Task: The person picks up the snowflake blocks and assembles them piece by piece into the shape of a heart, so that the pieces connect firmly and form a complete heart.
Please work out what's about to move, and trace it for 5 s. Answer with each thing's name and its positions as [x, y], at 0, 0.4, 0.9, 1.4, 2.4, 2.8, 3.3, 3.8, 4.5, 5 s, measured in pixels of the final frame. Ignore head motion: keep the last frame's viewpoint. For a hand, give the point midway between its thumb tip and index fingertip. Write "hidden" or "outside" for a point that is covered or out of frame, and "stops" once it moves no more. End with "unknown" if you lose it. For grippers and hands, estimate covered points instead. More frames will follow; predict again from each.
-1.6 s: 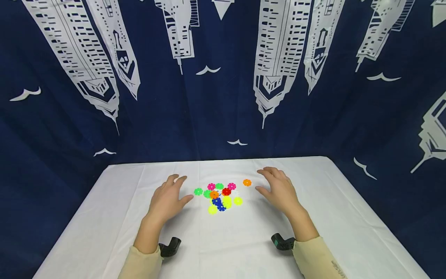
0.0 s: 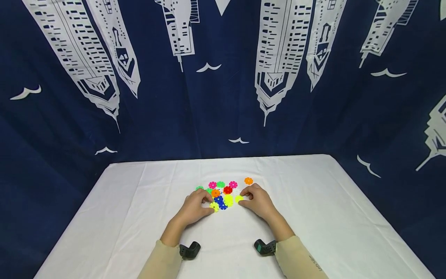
yellow snowflake block: [215, 207] [212, 193] [215, 168] [221, 171] [226, 174] [225, 174] [227, 174] [227, 174] [215, 169] [218, 170]
yellow snowflake block: [239, 199] [239, 199] [239, 199] [238, 197] [238, 171] [237, 172] [234, 173] [231, 173] [224, 166] [228, 169]
left hand: [218, 206] [213, 191] [222, 166] [228, 168] [231, 171] [229, 170] [231, 171] [232, 171] [220, 165] [225, 167]
right hand: [245, 199] [245, 200] [243, 200] [243, 195] [243, 171] [243, 172] [241, 173] [238, 173] [230, 201] [232, 200]

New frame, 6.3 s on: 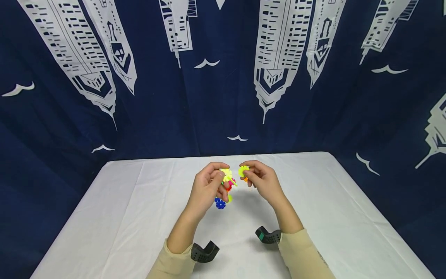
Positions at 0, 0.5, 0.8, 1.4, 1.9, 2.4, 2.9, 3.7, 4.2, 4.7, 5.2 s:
yellow snowflake block: [226, 175] [230, 178] [231, 179] [230, 183] [231, 182] [224, 171] [226, 172] [214, 176] stops
yellow snowflake block: [233, 183] [235, 188] [235, 188] [233, 192] [234, 191] [231, 175] [234, 171] [224, 170] [224, 172] stops
yellow snowflake block: [244, 171] [239, 171] [239, 172] [235, 178] [235, 177] [226, 163] [224, 163] [209, 170] stops
right hand: [246, 170] [244, 170] [242, 172] [239, 177] [239, 176] [244, 165] [245, 171] [236, 172] [226, 201] [225, 205] [228, 201]

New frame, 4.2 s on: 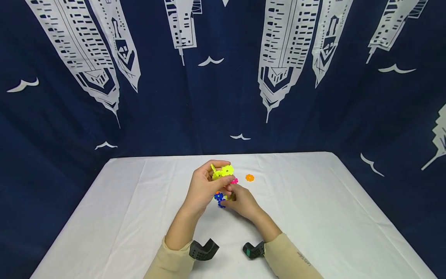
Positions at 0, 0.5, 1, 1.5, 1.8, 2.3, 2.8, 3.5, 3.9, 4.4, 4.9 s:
yellow snowflake block: [217, 174] [217, 175] [218, 175] [221, 177] [220, 177] [220, 179] [220, 178] [221, 178] [229, 191] stops
yellow snowflake block: [227, 170] [227, 171] [229, 172] [232, 174] [231, 173] [232, 176] [232, 176] [232, 174] [232, 184] [230, 183] [227, 180]
blue snowflake block: [222, 204] [222, 203] [222, 202] [247, 167] [248, 167] [242, 170] [240, 170] [238, 169] [235, 174] [233, 174] [228, 171]
right hand: [229, 200] [228, 204] [231, 200] [249, 168] [253, 165] [246, 170] [246, 168] [246, 168] [242, 172] [244, 169] [234, 194]

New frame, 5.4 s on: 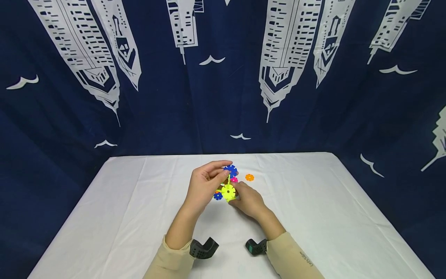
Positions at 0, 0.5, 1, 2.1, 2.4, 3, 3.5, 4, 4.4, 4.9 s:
yellow snowflake block: [228, 191] [231, 192] [231, 192] [236, 197] [232, 196] [229, 200] [230, 200] [228, 200] [230, 196] [229, 194]
blue snowflake block: [231, 171] [227, 171] [229, 172] [232, 176] [230, 176] [230, 181] [230, 181] [229, 181] [227, 178] [223, 174]
yellow snowflake block: [231, 198] [239, 185] [250, 165] [240, 169] [237, 169] stops
right hand: [234, 195] [239, 189] [252, 166] [244, 172] [242, 173] [241, 177] [240, 176] [239, 176] [242, 173] [242, 175]

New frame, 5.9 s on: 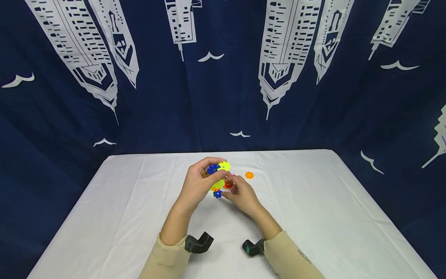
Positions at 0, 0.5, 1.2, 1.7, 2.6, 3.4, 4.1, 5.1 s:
yellow snowflake block: [219, 184] [221, 186] [221, 186] [223, 187] [223, 186] [225, 189] [224, 188] [224, 193]
yellow snowflake block: [224, 166] [226, 168] [227, 168] [230, 171] [230, 171] [229, 173] [229, 170] [224, 171]
orange snowflake block: [216, 190] [216, 190] [220, 197] [222, 196] [243, 168] [240, 170] [238, 168] [233, 169]
blue snowflake block: [217, 194] [217, 194] [224, 198] stops
right hand: [227, 187] [223, 197] [226, 198] [227, 196] [249, 165] [243, 170] stops

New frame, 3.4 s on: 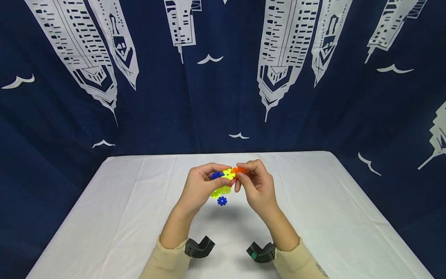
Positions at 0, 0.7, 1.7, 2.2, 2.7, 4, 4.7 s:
yellow snowflake block: [224, 190] [224, 189] [223, 193] [220, 194] [217, 194] stops
yellow snowflake block: [229, 174] [228, 171] [223, 172] [221, 172] stops
orange snowflake block: [239, 171] [237, 169] [232, 169] stops
blue snowflake block: [222, 201] [222, 201] [222, 201] [222, 201] [222, 202] [238, 176] [244, 166]
right hand: [242, 171] [243, 166] [242, 167] [241, 167] [227, 195] [237, 177] [249, 164]

